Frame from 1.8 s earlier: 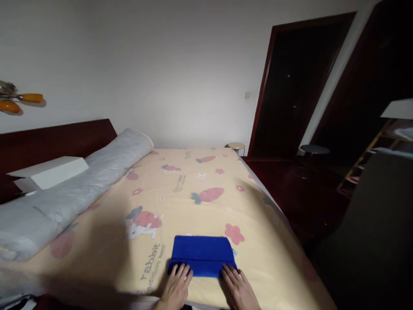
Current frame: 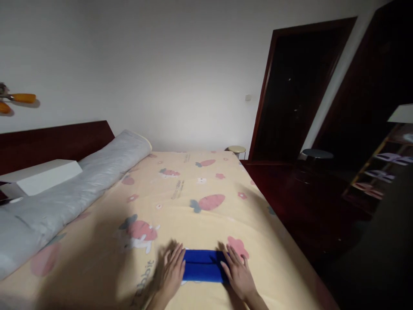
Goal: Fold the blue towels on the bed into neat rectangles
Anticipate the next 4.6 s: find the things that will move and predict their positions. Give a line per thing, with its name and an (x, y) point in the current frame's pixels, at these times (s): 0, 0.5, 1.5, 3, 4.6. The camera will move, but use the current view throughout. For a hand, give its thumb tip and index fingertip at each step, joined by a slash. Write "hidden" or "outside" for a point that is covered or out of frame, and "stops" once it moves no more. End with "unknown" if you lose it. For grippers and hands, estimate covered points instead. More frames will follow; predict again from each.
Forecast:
blue towel: (203, 265) (200, 264) (202, 264) (209, 284) (294, 266)
left hand: (183, 264)/(188, 250) (174, 273)/(187, 259) (195, 276)/(201, 254) unknown
right hand: (221, 266)/(220, 253) (229, 277)/(220, 259) (211, 278)/(205, 256) (230, 283)/(228, 269) outside/(313, 300)

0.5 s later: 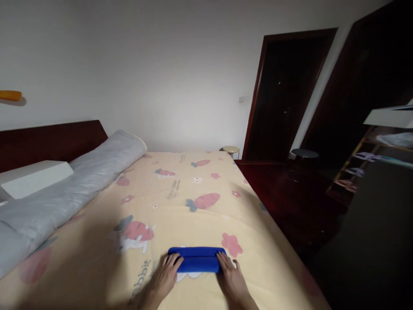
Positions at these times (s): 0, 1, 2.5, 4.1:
blue towel: (197, 259) (198, 259) (206, 275) (283, 256)
left hand: (172, 270)/(184, 256) (192, 271)/(197, 249) unknown
right hand: (225, 270)/(216, 254) (208, 272)/(202, 251) (225, 273)/(223, 261) (308, 300)/(299, 285)

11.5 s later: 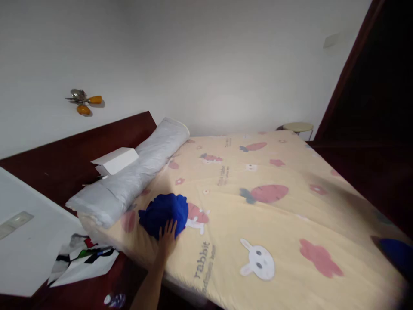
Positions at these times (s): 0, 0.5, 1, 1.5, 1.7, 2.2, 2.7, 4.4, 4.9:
blue towel: (166, 213) (170, 217) (177, 227) outside (313, 296) (308, 241) (289, 275) (257, 262) (264, 263)

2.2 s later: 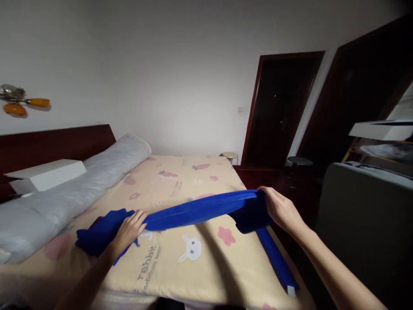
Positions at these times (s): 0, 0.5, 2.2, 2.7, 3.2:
blue towel: (203, 210) (204, 245) (194, 257) (197, 254) (197, 246)
left hand: (145, 222)/(148, 218) (149, 228)/(148, 232) (132, 241)/(137, 233) (153, 228)/(151, 230) (150, 218)/(149, 219)
right hand: (266, 196)/(256, 190) (257, 233)/(245, 226) (241, 254)/(243, 242) (247, 231)/(249, 230) (248, 227)/(248, 227)

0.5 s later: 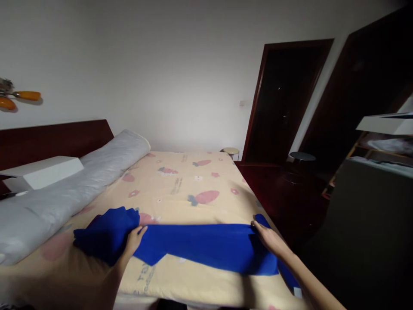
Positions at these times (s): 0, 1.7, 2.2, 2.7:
blue towel: (206, 245) (195, 254) (198, 251) (198, 243)
left hand: (149, 226)/(148, 231) (132, 239)/(137, 231) (153, 225)/(151, 227) (150, 215)/(149, 216)
right hand: (262, 232)/(249, 225) (244, 251)/(245, 239) (249, 228)/(251, 226) (251, 224)/(251, 224)

